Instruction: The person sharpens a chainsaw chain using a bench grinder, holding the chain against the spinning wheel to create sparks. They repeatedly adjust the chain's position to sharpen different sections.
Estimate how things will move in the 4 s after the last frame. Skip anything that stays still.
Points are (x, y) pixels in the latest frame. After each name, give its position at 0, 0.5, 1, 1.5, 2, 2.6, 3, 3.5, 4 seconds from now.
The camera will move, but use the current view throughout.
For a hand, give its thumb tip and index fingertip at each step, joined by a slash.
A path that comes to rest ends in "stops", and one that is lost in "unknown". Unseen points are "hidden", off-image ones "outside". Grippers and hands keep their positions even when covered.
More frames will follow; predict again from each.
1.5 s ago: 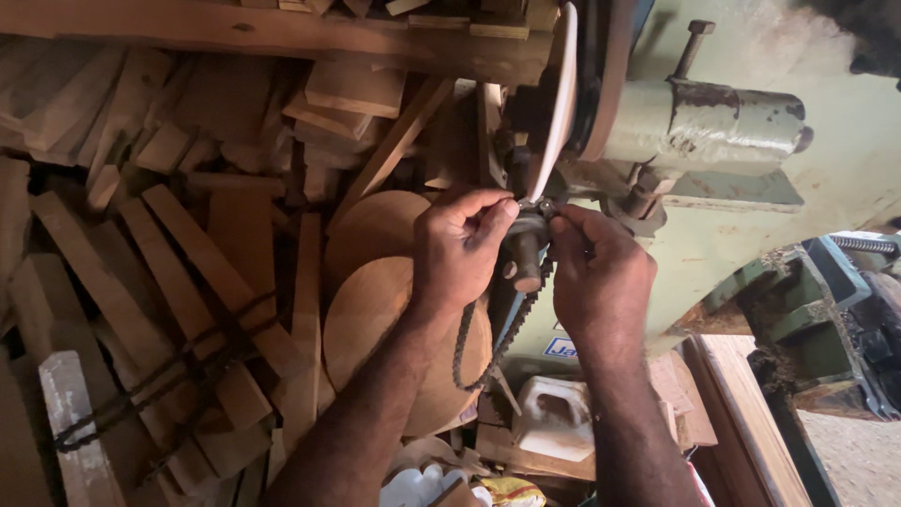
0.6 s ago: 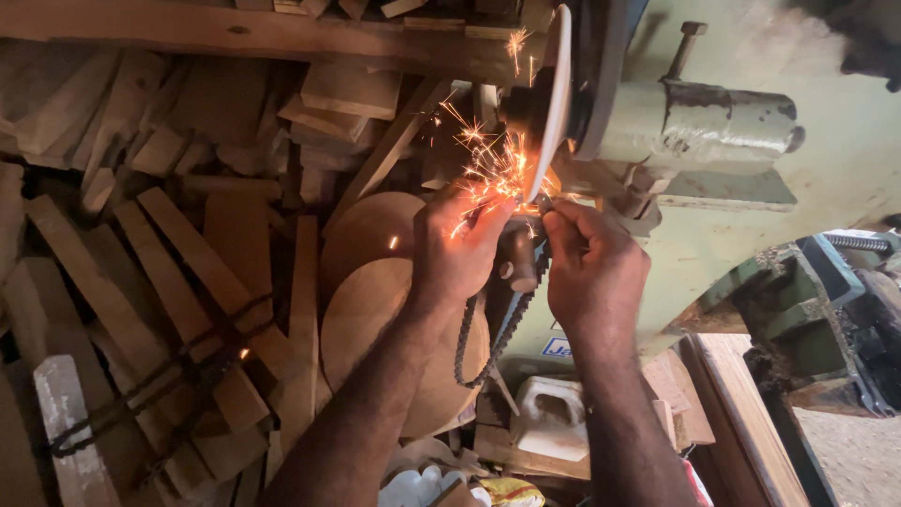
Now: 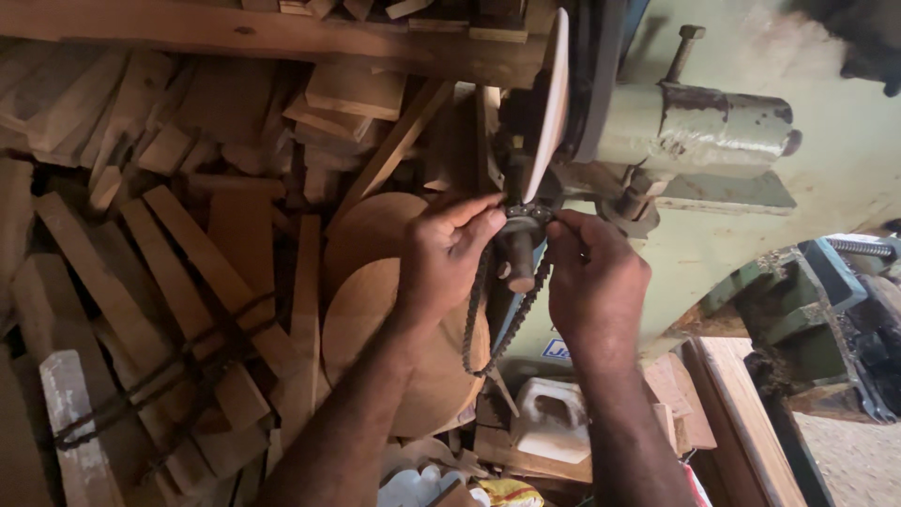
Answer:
left hand: (498, 215)/(502, 199) (497, 216)/(499, 208) (508, 206)/(508, 196) stops
right hand: (557, 226)/(562, 218) (559, 224)/(567, 206) (564, 224)/(570, 212) (561, 223)/(568, 212) (561, 222)/(568, 209) (564, 233)/(575, 206) (563, 228)/(568, 215) stops

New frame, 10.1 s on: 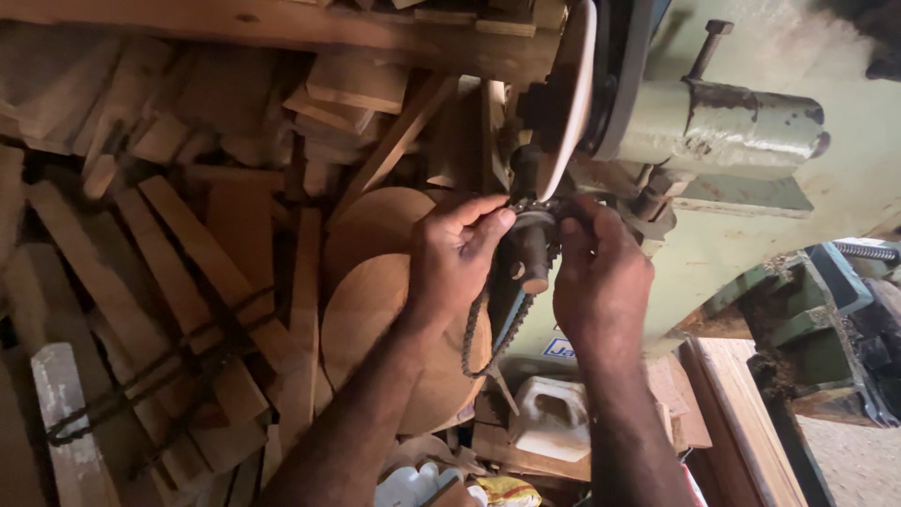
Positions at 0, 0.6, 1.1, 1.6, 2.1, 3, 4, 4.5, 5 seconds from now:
right hand: (571, 220)/(576, 201) (561, 224)/(567, 210) (558, 222)/(564, 204) (557, 217)/(569, 203) (557, 223)/(562, 204) (566, 220)/(562, 203) (554, 218)/(557, 203) stops

